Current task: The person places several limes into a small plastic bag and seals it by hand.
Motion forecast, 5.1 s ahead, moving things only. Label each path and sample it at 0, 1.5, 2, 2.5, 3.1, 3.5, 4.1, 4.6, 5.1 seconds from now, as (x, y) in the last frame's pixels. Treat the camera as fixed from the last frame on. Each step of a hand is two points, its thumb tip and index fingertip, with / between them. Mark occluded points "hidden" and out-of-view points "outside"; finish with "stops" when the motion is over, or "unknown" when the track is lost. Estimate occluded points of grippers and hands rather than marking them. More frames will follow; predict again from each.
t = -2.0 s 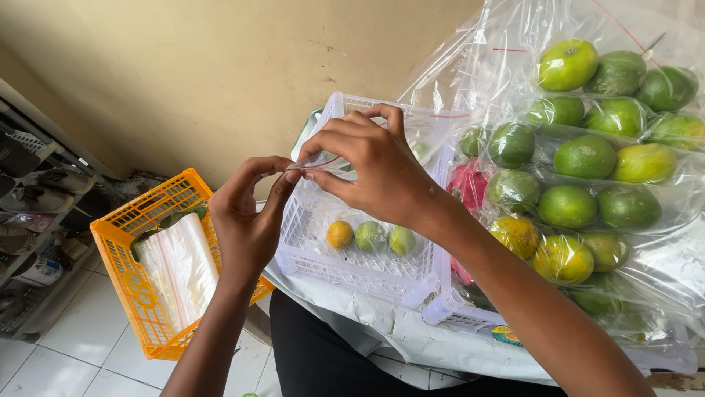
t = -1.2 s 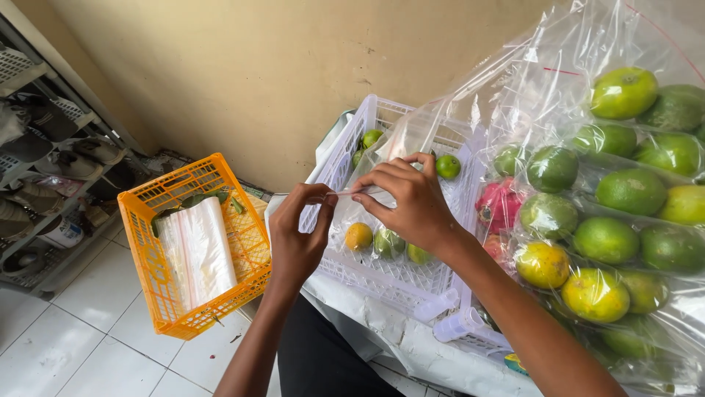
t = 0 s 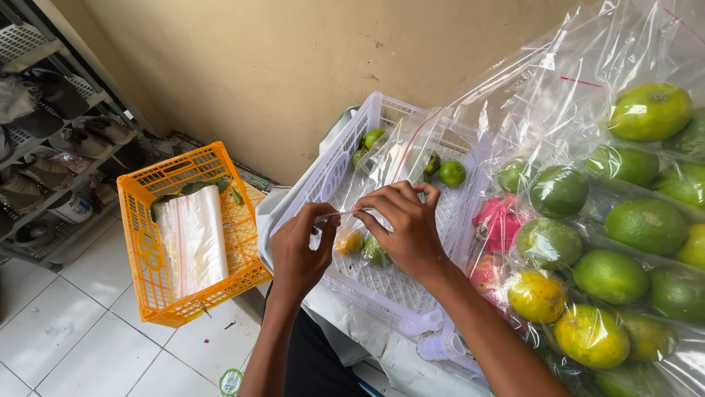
left hand: (334, 219)/(336, 213) (344, 224)/(347, 221) (346, 226)/(346, 223) (335, 222)/(341, 217) (352, 219)/(351, 214) (351, 215)/(356, 213) (332, 205)/(341, 205) (349, 214)/(349, 197) (349, 212)/(352, 205)

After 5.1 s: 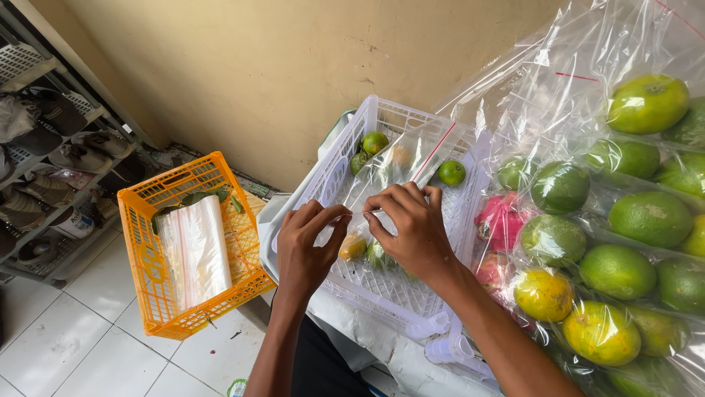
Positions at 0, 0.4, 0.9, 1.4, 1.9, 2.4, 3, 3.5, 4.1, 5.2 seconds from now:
clear zip bag with red seal: (380, 185) (378, 186) (379, 185) (378, 189) (373, 187) (383, 186) (379, 191) (375, 191) (376, 199) (374, 200)
left hand: (348, 218)/(351, 210) (348, 219)/(353, 213) (351, 222)/(356, 213) (350, 221)/(355, 215) (342, 216)/(344, 203) (363, 206)/(369, 204) (354, 207)/(358, 211) stops
right hand: (368, 212)/(366, 209) (365, 217)/(363, 214) (365, 216)/(364, 213) (362, 218)/(361, 215) (372, 202)/(374, 202) (375, 201)/(375, 199) (367, 206)/(370, 206) (375, 200)/(375, 198) (374, 201)/(375, 202) (372, 205)/(373, 206)

